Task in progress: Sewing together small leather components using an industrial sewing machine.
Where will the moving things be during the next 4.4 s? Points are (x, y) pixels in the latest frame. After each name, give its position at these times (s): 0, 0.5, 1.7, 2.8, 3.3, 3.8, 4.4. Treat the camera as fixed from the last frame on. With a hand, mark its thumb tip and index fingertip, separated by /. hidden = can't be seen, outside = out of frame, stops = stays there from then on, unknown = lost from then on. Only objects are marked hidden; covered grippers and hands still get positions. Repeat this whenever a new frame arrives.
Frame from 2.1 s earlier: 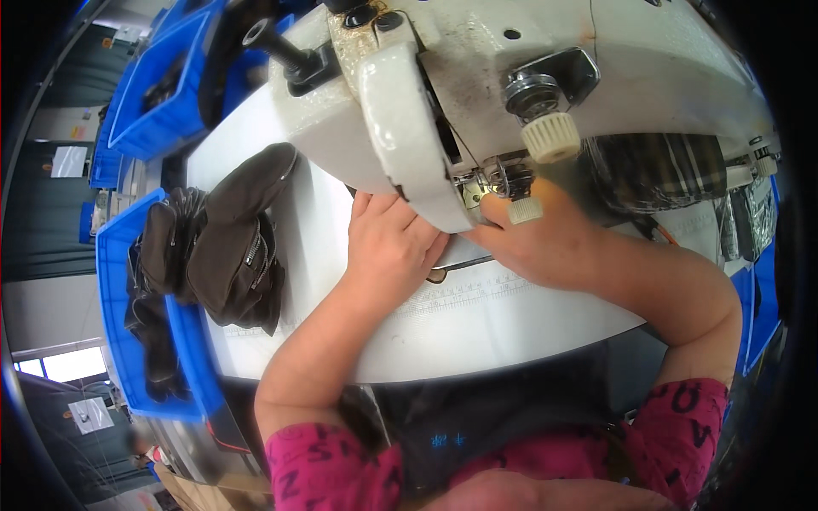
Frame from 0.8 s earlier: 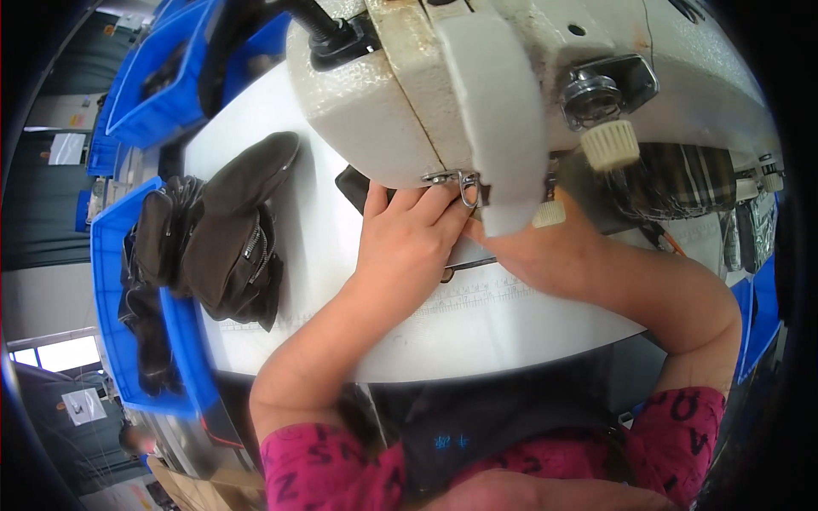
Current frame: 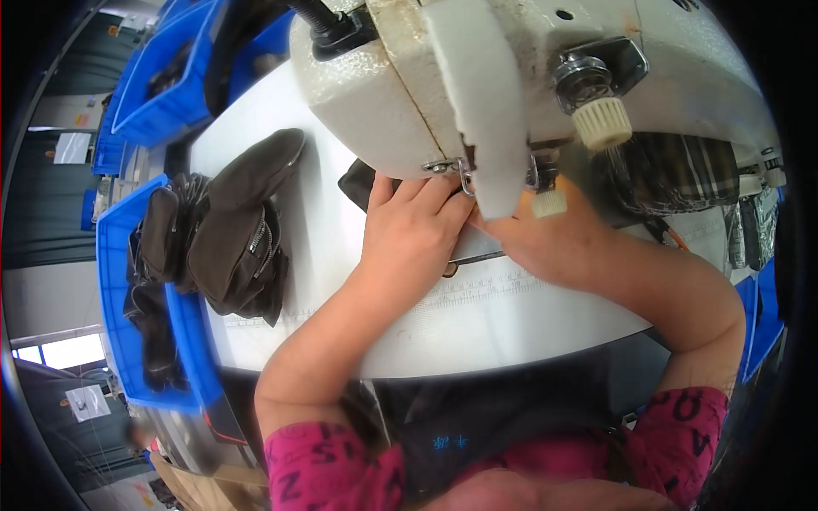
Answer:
dark brown zippered pouch piece with plaid lining: (359, 184) (361, 183) (436, 207) (422, 216) (433, 220) (442, 224) (443, 239)
left hand: (451, 212)/(475, 188) (449, 213)/(464, 188) (434, 204)/(440, 193) (413, 194)/(420, 167) (433, 211)/(441, 180) (454, 203)/(456, 184) (448, 219)/(466, 194)
right hand: (508, 231)/(483, 215) (505, 227)/(474, 207) (485, 244)/(482, 236) (482, 235)/(462, 214) (485, 236)/(489, 232) (487, 248)/(480, 233) (482, 256)/(488, 250)

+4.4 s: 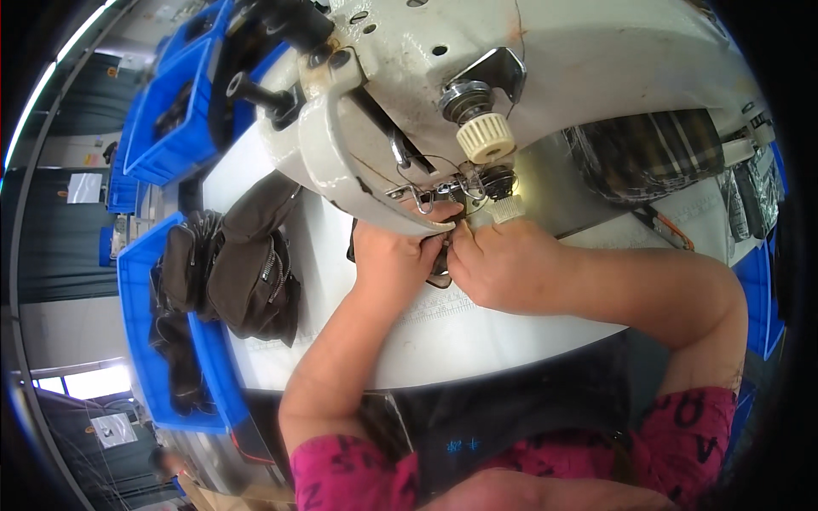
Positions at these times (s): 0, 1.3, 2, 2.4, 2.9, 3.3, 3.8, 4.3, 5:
dark brown zippered pouch piece with plaid lining: (438, 253) (409, 216) (419, 220) (435, 238) (435, 245) (437, 244) (435, 240) (437, 242) (450, 245)
left hand: (442, 234)/(455, 208) (447, 228)/(459, 212) (439, 218)/(449, 204) (430, 214)/(436, 208) (433, 217)/(439, 207) (437, 218)/(443, 209) (439, 227)/(447, 215) (439, 221)/(444, 214) (438, 228)/(441, 216)
right hand: (477, 265)/(481, 259) (524, 279)/(518, 263) (545, 237)/(543, 216) (513, 213)/(501, 193) stops

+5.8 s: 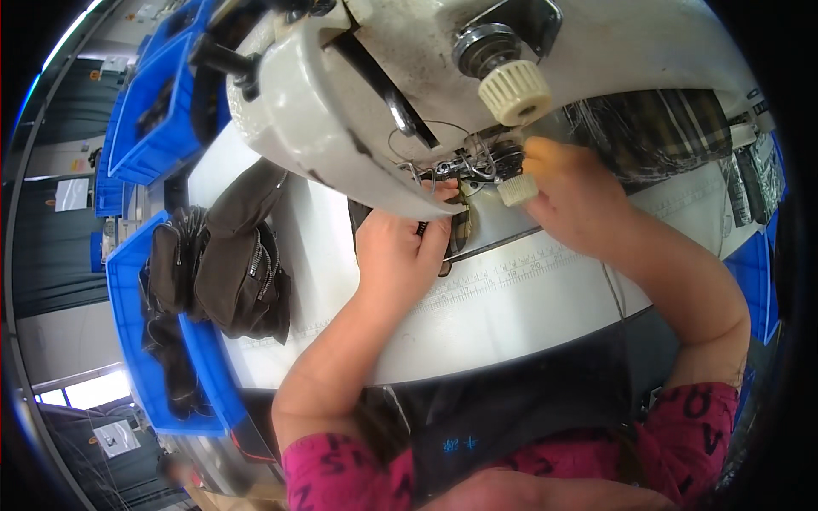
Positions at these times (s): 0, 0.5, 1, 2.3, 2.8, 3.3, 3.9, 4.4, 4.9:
dark brown zippered pouch piece with plaid lining: (450, 230) (443, 236) (430, 216) (452, 221) stops
orange-handled thread snips: hidden (490, 210) (466, 244) (483, 276) (499, 250) (494, 316) (493, 322) (492, 318) (484, 205)
left hand: (437, 210)/(440, 200) (429, 204)/(433, 193) (438, 204)/(445, 190) (450, 234)/(461, 211) (451, 227)/(449, 216) (451, 232)/(454, 214) (436, 239)/(443, 219) (449, 238)/(454, 216) (447, 218)/(440, 198)
right hand: (513, 188)/(502, 169) (511, 214)/(513, 188) (494, 219)/(475, 211) (500, 276)/(493, 247) (501, 253)/(518, 228) (506, 286)/(480, 259) (504, 301)/(488, 265) (509, 292)/(482, 266) (505, 216)/(516, 191)

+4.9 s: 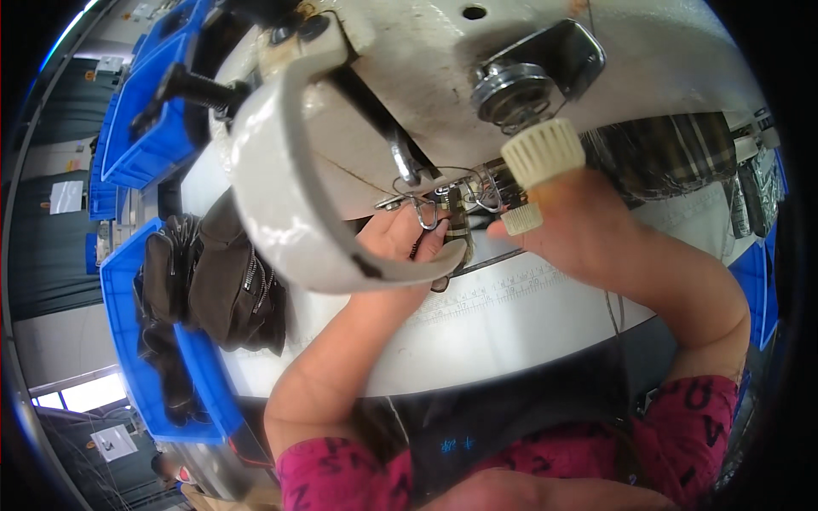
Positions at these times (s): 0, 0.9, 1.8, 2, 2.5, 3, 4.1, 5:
right hand: (505, 230)/(516, 205) (509, 206)/(495, 181) stops

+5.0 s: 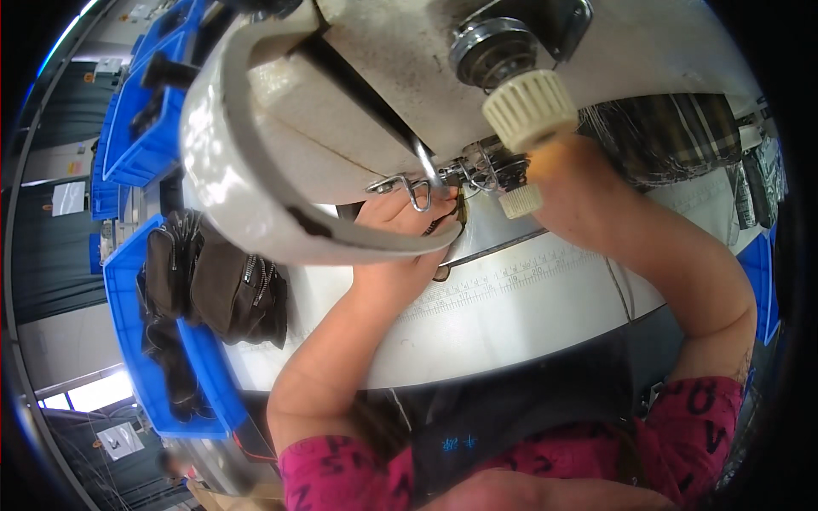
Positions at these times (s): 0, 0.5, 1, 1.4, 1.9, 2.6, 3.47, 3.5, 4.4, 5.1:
dark brown zippered pouch piece with plaid lining: (450, 217) (452, 215) (456, 214) (457, 214) (452, 217) (454, 214) (455, 212) (454, 212) (455, 207) (348, 215)
right hand: (509, 189)/(494, 170) (510, 191)/(495, 172) (513, 189)/(497, 168) (511, 188)/(496, 169) (511, 188)/(496, 170) (511, 188)/(496, 170) (513, 187)/(498, 172) (512, 186)/(498, 171) (538, 205)/(506, 170) (545, 198)/(543, 198)

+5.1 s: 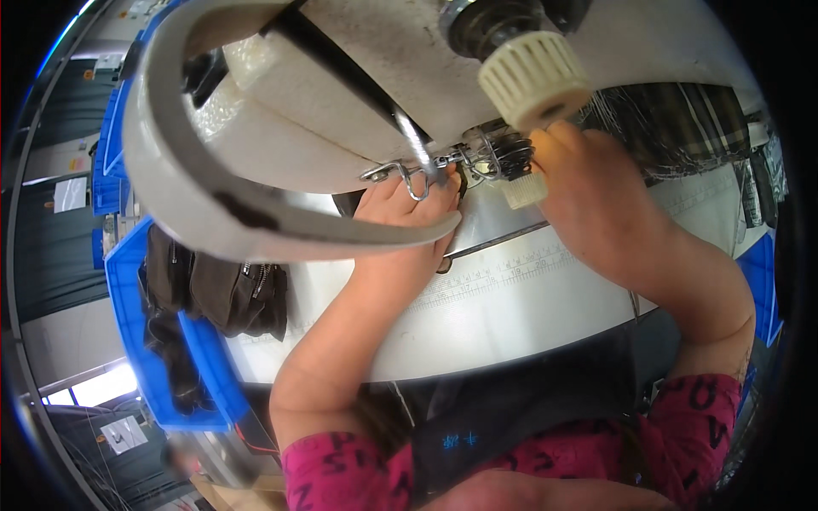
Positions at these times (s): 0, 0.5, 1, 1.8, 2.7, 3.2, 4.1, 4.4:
dark brown zippered pouch piece with plaid lining: (348, 204) (396, 201) (400, 183) (416, 195) (390, 184) (396, 189) (346, 194) (348, 193)
left hand: (446, 205)/(445, 188) (425, 188)/(423, 168) (445, 188)/(451, 164) (430, 175)/(441, 174) (434, 185)/(436, 172) (428, 188)/(430, 178) (436, 205)/(443, 191) (432, 213)/(445, 194)
right hand: (551, 188)/(548, 188) (523, 200)/(513, 192) (503, 192)/(497, 192) (492, 197)/(469, 190) (498, 189)/(485, 189) (503, 195)/(480, 190) (499, 210)/(482, 202) (503, 213)/(493, 206)

